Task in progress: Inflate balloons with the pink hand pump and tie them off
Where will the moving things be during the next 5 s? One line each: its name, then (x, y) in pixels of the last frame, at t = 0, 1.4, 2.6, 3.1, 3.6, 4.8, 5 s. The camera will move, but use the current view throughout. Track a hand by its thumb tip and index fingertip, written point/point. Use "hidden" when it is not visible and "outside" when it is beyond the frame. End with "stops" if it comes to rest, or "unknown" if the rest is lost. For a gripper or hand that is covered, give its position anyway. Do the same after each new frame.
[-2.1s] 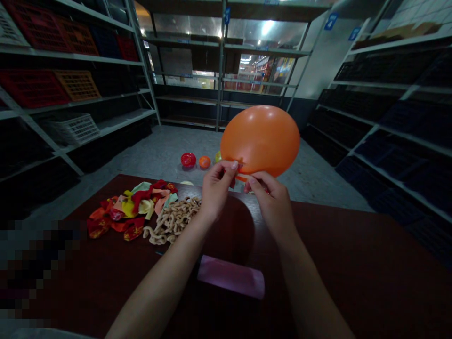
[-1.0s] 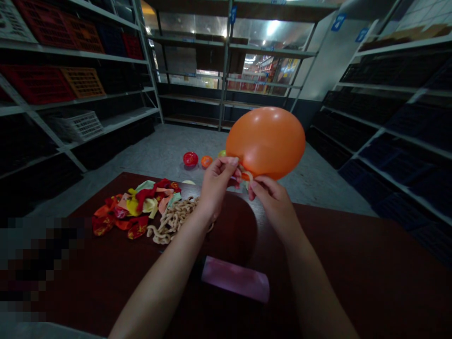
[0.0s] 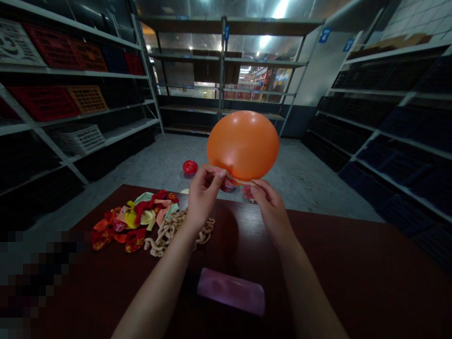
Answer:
orange balloon: (243, 145) (270, 205) stops
pink hand pump: (230, 291) (213, 300) outside outside outside outside outside
red balloon with gold print: hidden (121, 242) (168, 257) (192, 234) (196, 231) (203, 251) (192, 257)
left hand: (226, 173)/(222, 176) (130, 244)/(130, 232) (170, 258)/(165, 252) (190, 231)/(192, 227) (193, 228)/(198, 221) (200, 245)/(210, 245) (202, 250)/(205, 251)
right hand: (252, 187)/(246, 186) (217, 299)/(224, 270) (230, 321)/(223, 324) outside/(225, 311) outside/(222, 327) outside/(220, 338) outside

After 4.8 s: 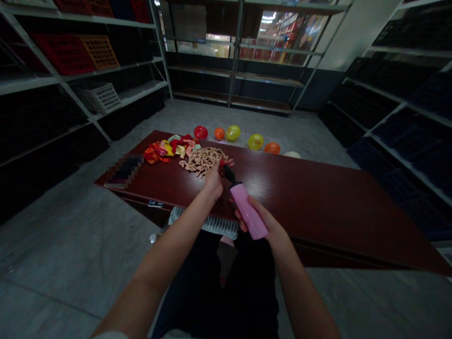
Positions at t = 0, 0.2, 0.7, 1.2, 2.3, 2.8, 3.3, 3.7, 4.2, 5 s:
pink hand pump: (248, 210) (248, 211) (251, 213) (244, 219) (242, 185) (250, 181) (243, 183) (256, 184) (247, 178) (259, 192)
red balloon with gold print: (222, 164) (215, 165) (208, 172) (200, 172) (145, 152) (194, 157) (170, 155) (139, 158) (167, 156) (146, 163)
left hand: (220, 160)/(227, 160) (222, 162)/(223, 163) (218, 166)/(226, 168) (211, 166)/(221, 167) (168, 144)/(172, 157) (216, 149)/(221, 165) (196, 148)/(199, 161) (168, 146)/(170, 160) (197, 140)/(201, 160) (159, 143)/(174, 158)
right hand: (248, 198)/(231, 202) (245, 199)/(234, 203) (239, 209)/(241, 205) (233, 213)/(233, 210) (245, 189)/(248, 179) (249, 183)/(255, 177) (249, 187)/(251, 177) (259, 189)/(263, 178) (248, 187)/(257, 178) (260, 200)/(268, 191)

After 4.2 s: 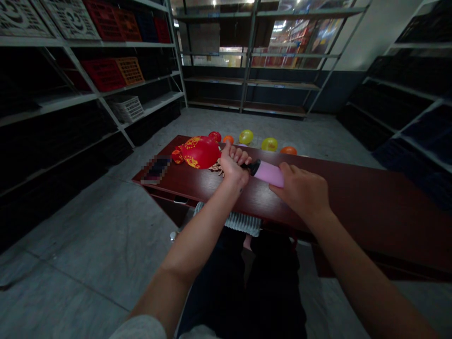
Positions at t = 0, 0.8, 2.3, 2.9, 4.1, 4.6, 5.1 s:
pink hand pump: (271, 174) (282, 188) (277, 191) (273, 183) (270, 183) (266, 183) (273, 186)
red balloon with gold print: (201, 153) (180, 160) (186, 157) (210, 158) (196, 155) (197, 156) (175, 155)
left hand: (226, 139)/(230, 157) (191, 143)/(204, 156) (208, 150)/(211, 159) (236, 149)/(240, 161) (224, 143)/(232, 160) (226, 152)/(223, 160) (201, 147)/(203, 158)
right hand: (273, 182)/(281, 174) (284, 195)/(292, 187) (278, 196)/(283, 188) (273, 190)/(282, 184) (270, 190)/(277, 181) (271, 190)/(275, 180) (274, 193)/(281, 185)

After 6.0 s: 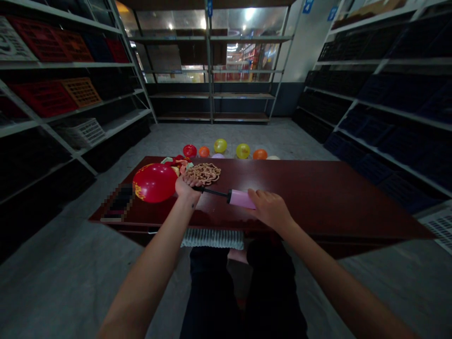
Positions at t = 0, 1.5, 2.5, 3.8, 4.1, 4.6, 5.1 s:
pink hand pump: (243, 199) (250, 198) (239, 193) (237, 195) (246, 197) (253, 196) (242, 192)
red balloon with gold print: (155, 183) (147, 176) (162, 177) (157, 183) (155, 185) (124, 181) (155, 182)
left hand: (187, 174)/(184, 182) (182, 168)/(180, 177) (198, 167)/(201, 181) (197, 168)/(201, 182) (190, 173)/(188, 182) (170, 160)/(175, 175) (199, 163)/(204, 179)
right hand: (247, 205)/(251, 194) (252, 205)/(257, 193) (238, 200)/(245, 189) (236, 203)/(242, 193) (247, 204)/(253, 194) (249, 204)/(255, 195) (239, 201)/(246, 190)

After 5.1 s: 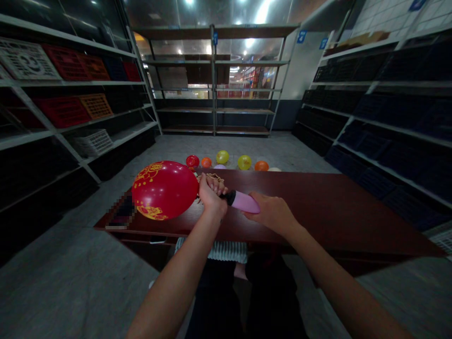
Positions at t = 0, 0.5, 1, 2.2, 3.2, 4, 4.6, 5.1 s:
pink hand pump: (246, 202) (263, 210) (253, 202) (255, 210) (250, 208) (244, 207) (246, 209) (253, 208)
red balloon with gold print: (165, 190) (156, 195) (145, 183) (144, 184) (165, 190) (158, 182) (159, 193) (136, 178)
left hand: (206, 173)/(211, 188) (195, 182)/(192, 191) (190, 166)/(195, 179) (183, 176)/(185, 187) (198, 182)/(198, 191) (200, 171)/(206, 187) (193, 184)/(193, 194) (178, 171)/(184, 185)
right hand: (244, 212)/(250, 200) (264, 216)/(267, 204) (252, 209)/(255, 201) (252, 222)/(255, 210) (251, 213)/(256, 201) (241, 215)/(246, 207) (249, 215)/(252, 203) (249, 217)/(254, 206)

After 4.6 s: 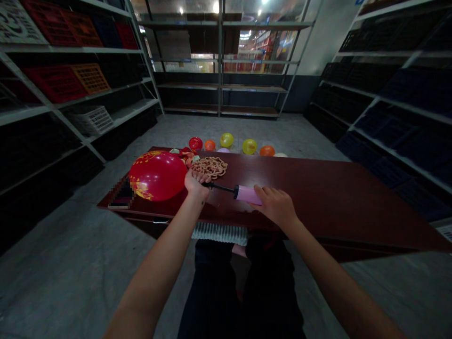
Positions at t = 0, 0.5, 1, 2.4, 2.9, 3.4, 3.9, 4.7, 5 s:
pink hand pump: (249, 195) (257, 194) (242, 189) (246, 190) (257, 196) (253, 194) (243, 195) (258, 193) (247, 191)
red balloon with gold print: (158, 176) (131, 159) (158, 159) (153, 175) (125, 174) (128, 172) (153, 169) (120, 186) (140, 181)
left hand: (194, 168)/(193, 178) (177, 153)/(184, 168) (202, 153)/(208, 172) (205, 155)/(211, 172) (178, 156)/(181, 173) (188, 152)/(196, 170) (201, 160)/(203, 178) (175, 157)/(184, 172) (199, 161)/(207, 178)
right hand: (252, 201)/(255, 189) (252, 204)/(257, 193) (238, 197)/(247, 187) (244, 197)/(252, 188) (259, 200)/(262, 190) (249, 201)/(254, 192) (242, 202)/(250, 190) (254, 198)/(260, 187) (245, 197)/(252, 188)

